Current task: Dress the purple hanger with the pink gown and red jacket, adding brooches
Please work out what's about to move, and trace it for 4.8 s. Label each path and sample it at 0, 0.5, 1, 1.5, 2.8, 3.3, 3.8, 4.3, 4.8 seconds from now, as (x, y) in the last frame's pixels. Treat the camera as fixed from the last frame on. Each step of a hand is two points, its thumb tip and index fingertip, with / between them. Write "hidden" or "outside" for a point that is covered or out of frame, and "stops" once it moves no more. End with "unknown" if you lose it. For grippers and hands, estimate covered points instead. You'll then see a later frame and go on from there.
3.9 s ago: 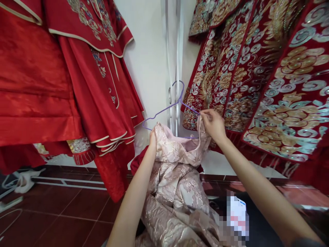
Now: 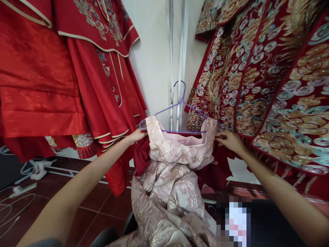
red velvet jacket: (215, 168) (216, 170) (185, 129) (182, 130) (177, 158) (176, 156) (173, 155) (175, 151) (176, 153)
left hand: (153, 135)/(153, 133) (151, 138)/(150, 136) (147, 116)/(145, 119) (146, 126)/(145, 125) (171, 137)/(170, 137) (172, 140)/(174, 137) (175, 136)/(174, 137) (177, 134)/(176, 136) (177, 135)/(178, 137)
right hand: (216, 138)/(215, 137) (220, 140)/(220, 135) (223, 116)/(218, 117) (228, 123)/(228, 118) (178, 145)/(182, 135) (179, 135)/(175, 131) (178, 134)/(176, 131) (178, 134)/(179, 129) (180, 136)/(182, 129)

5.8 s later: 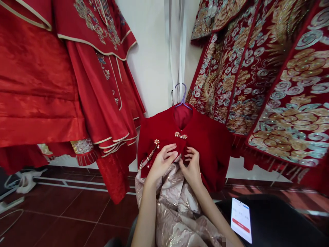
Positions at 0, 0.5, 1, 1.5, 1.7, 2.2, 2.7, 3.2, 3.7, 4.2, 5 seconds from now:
left hand: (178, 154)/(177, 146) (182, 154)/(185, 149) (171, 153)/(174, 151) (169, 154)/(166, 150) (164, 151)/(158, 145) (161, 150)/(157, 143) (160, 146)/(159, 142) (160, 147)/(160, 144) (154, 162)/(153, 155) (156, 168)/(151, 164) (160, 169)/(155, 166)
right hand: (182, 159)/(187, 148) (187, 160)/(191, 150) (176, 162)/(175, 157) (174, 162)/(175, 158) (174, 162)/(174, 158) (164, 147)/(162, 143) (164, 146)/(162, 143) (163, 144)/(162, 143) (178, 156)/(174, 155) (176, 172)/(178, 170) (164, 168)/(162, 166)

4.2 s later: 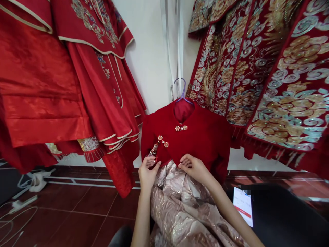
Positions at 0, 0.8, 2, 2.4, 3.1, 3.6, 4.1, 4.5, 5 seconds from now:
left hand: (160, 162)/(155, 159) (163, 163)/(159, 160) (163, 163)/(162, 160) (164, 164)/(163, 161) (161, 162)/(162, 160) (163, 162)/(163, 160) (164, 163)/(162, 162) (164, 163)/(163, 163) (163, 141)/(164, 140)
right hand: (179, 165)/(181, 162) (167, 161)/(165, 160) (167, 161)/(165, 161) (167, 160)/(165, 160) (173, 162)/(168, 161) (170, 164)/(167, 158) (169, 164)/(165, 160) (168, 165)/(164, 160) (187, 162)/(185, 158)

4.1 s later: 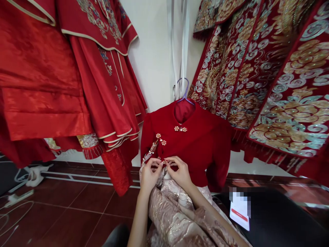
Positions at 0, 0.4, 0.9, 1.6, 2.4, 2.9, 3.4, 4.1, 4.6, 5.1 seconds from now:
pink brocade gown: (174, 209) (174, 209) (174, 209) (174, 209) (174, 209) (174, 209) (174, 209) (174, 209) (174, 209) (183, 177)
red velvet jacket: (184, 141) (184, 141) (184, 141) (184, 141) (190, 144) (188, 144) (188, 145) (188, 116) (171, 135) (151, 158)
left hand: (163, 163)/(161, 162) (163, 163)/(162, 163) (163, 141)/(164, 140) (165, 138)/(169, 138) (186, 131)/(183, 130) (187, 132)/(184, 130) (185, 125)/(182, 121) (156, 128)/(153, 114) unknown
right hand: (168, 165)/(164, 160) (167, 165)/(164, 161) (187, 163)/(184, 159) (179, 169)/(177, 164) (198, 182)/(198, 177) (198, 167)/(196, 165) (193, 112)/(205, 97) (224, 128)/(225, 116) unknown

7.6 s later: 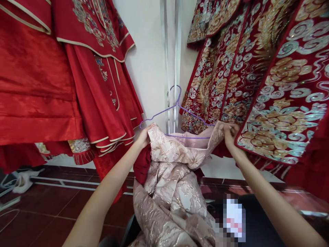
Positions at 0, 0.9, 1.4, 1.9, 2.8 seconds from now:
left hand: (154, 124)/(155, 126) (142, 132)/(141, 132) (145, 123)/(145, 122) (150, 128)/(149, 128) (147, 153)/(145, 154)
right hand: (224, 126)/(222, 126) (204, 117)/(200, 113) (202, 117)/(200, 114) (222, 129)/(219, 124) unknown

